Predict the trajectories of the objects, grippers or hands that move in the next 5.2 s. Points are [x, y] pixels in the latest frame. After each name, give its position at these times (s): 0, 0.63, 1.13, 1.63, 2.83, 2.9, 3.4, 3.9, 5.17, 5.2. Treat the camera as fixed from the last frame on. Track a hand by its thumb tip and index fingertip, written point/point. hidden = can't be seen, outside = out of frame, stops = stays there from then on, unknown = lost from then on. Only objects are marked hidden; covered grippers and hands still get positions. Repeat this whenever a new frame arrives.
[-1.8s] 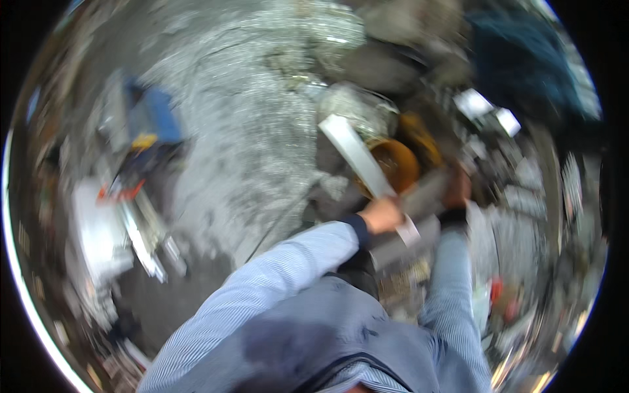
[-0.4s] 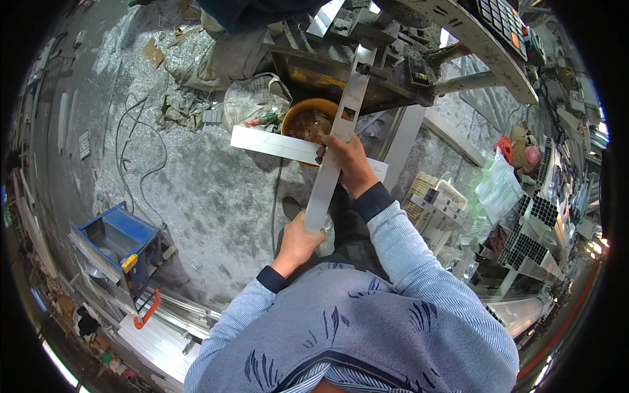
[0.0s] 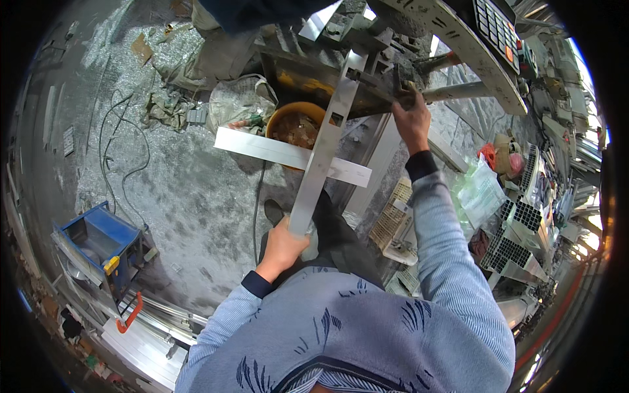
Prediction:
aluminium tube with square holes: [327, 142] [328, 142] [329, 145] [328, 147] [329, 152] [327, 150] [325, 159] [288, 179] [317, 167] [318, 167]
left hand: [306, 235]/[297, 226] [307, 235]/[298, 225] [310, 233]/[299, 225] [310, 231]/[300, 223] [311, 232]/[301, 226] [310, 231]/[299, 225] [308, 243]/[298, 234] [256, 277]/[244, 269] [289, 257]/[277, 245] [290, 259]/[277, 246]
right hand: [392, 104]/[407, 87] [401, 100]/[411, 82] [347, 89]/[349, 84] [335, 87]/[334, 93] [338, 87]/[336, 93] [337, 86]/[335, 92] [334, 102]/[333, 109] [267, 182]/[270, 178] [335, 123]/[343, 110] [335, 121]/[343, 108]

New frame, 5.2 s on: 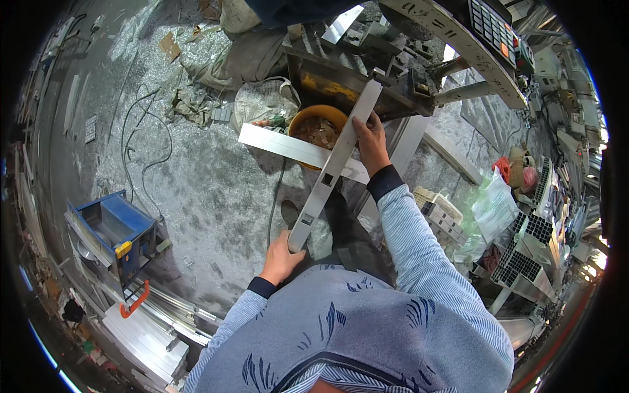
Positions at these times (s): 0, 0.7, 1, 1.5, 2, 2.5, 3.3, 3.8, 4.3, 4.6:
aluminium tube with square holes: [336, 162] [336, 146] [337, 146] [351, 118] [354, 108] [350, 120] [352, 123] [353, 121] stops
left hand: [303, 251]/[292, 238] [301, 250]/[292, 240] [303, 255]/[292, 246] [331, 200]/[318, 189] [344, 170]/[327, 159] [329, 187]/[326, 188] [335, 184]/[329, 189] [340, 185]/[324, 170] [348, 181]/[340, 170] [346, 180]/[338, 171]
right hand: [354, 120]/[361, 109] [352, 100]/[355, 87] [356, 99]/[360, 88] [374, 134]/[380, 121] [413, 115]/[416, 107] [418, 106]/[425, 89] [366, 99]/[372, 91] [355, 85]/[353, 89] stops

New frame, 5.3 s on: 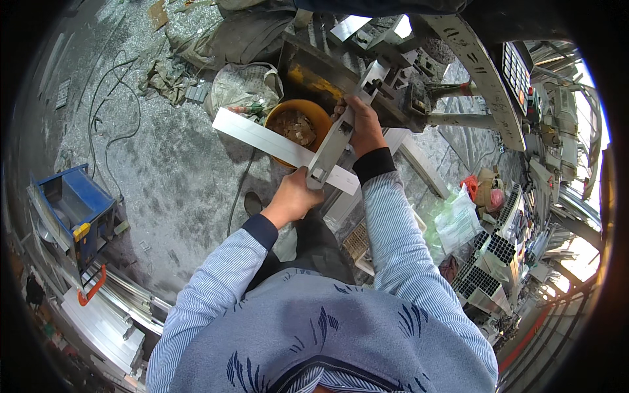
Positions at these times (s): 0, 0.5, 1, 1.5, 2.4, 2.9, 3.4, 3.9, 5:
aluminium tube with square holes: [344, 126] [347, 124] [333, 150] [334, 149] [332, 143] stops
left hand: [318, 190]/[311, 178] [322, 190]/[311, 181] [287, 249]/[278, 236] [301, 231]/[290, 221] [299, 230]/[291, 218] [300, 229]/[289, 219] [299, 226]/[289, 217] stops
right hand: [348, 95]/[343, 102] [351, 93]/[347, 99] [312, 155]/[311, 158] [329, 130]/[324, 133] [408, 120]/[420, 104] [397, 119]/[412, 103] [349, 93]/[347, 94] stops

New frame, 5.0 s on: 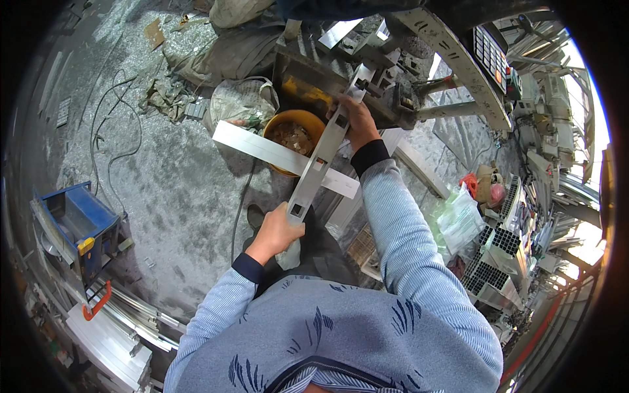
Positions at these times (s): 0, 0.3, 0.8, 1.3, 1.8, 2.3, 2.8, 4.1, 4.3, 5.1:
aluminium tube with square holes: [329, 141] [304, 177] [353, 222] [383, 260] [388, 251] [389, 246] [389, 245] hidden hidden hidden
plain aluminium tube: [284, 159] [284, 159] [284, 159] [284, 159] [284, 159] [284, 159] [284, 159] [311, 166] [281, 172] [248, 163]
left hand: [301, 225]/[292, 216] [256, 279]/[251, 266] [252, 245]/[250, 235] [388, 272]/[394, 258] [432, 234]/[427, 227] [423, 223]/[415, 217] [415, 215]/[412, 213] [288, 203]/[289, 205] [277, 183]/[288, 184] [218, 250]/[210, 237]
right hand: [340, 97]/[336, 101] [296, 169]/[295, 170] [335, 229]/[334, 220] [366, 251]/[364, 249] [382, 244]/[378, 244] [381, 242]/[379, 241] [379, 243]/[379, 241] [383, 201]/[382, 198] [377, 220]/[377, 222] [270, 209]/[280, 187]

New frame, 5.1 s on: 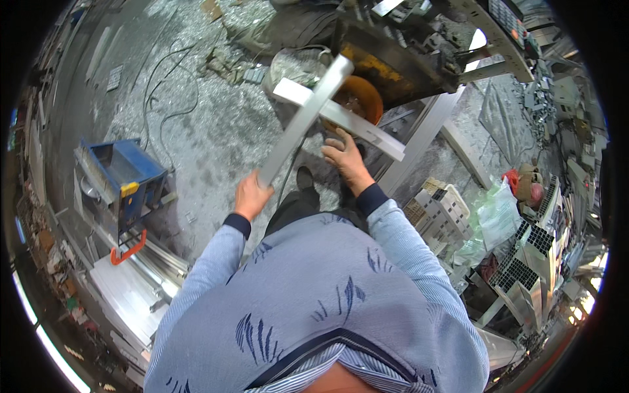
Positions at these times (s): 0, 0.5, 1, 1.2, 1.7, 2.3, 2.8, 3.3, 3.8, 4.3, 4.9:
plain aluminium tube: [306, 117] [355, 129] [360, 117] [361, 115] [365, 106] [381, 72] [370, 78] [371, 76] [373, 74] [385, 71] [395, 75]
left hand: [270, 186]/[263, 174] [308, 202]/[302, 184] [316, 202]/[307, 191] [315, 203]/[304, 190] [328, 190]/[317, 170] [384, 94]/[369, 80] [377, 106]/[362, 92] [377, 106]/[363, 93] [375, 104]/[363, 92] [379, 104]/[367, 90] [396, 102]/[387, 103]
right hand: [326, 147]/[336, 133] [380, 91]/[381, 83] [391, 69]/[393, 61] [389, 69]/[390, 62] [390, 74]/[398, 64] [407, 115]/[409, 108] [431, 95]/[437, 85] [436, 89]/[443, 74] [435, 92]/[442, 74] [391, 68]/[391, 64] [394, 68]/[389, 61]

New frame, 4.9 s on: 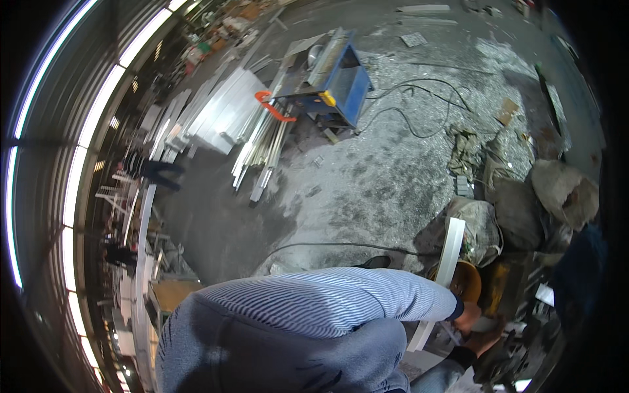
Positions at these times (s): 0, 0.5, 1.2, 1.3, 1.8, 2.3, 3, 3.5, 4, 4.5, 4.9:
plain aluminium tube: [488, 324] [499, 327] [503, 330] [497, 330] [496, 325] [487, 326] [475, 323] [475, 318] stops
left hand: [463, 333]/[462, 325] [475, 335]/[474, 327] [476, 342]/[476, 335] [469, 340]/[468, 334] [464, 332]/[462, 323] [441, 324]/[449, 315] [415, 318]/[423, 308] [420, 316]/[427, 307] stops
right hand: [494, 321]/[501, 314] [509, 318]/[507, 309] [512, 316]/[509, 310] [509, 327]/[507, 321] [503, 316]/[500, 314] [484, 314]/[480, 312] [462, 309]/[460, 307] [471, 314]/[471, 312] [481, 366]/[496, 373] [476, 369]/[495, 370] [482, 334]/[495, 344]

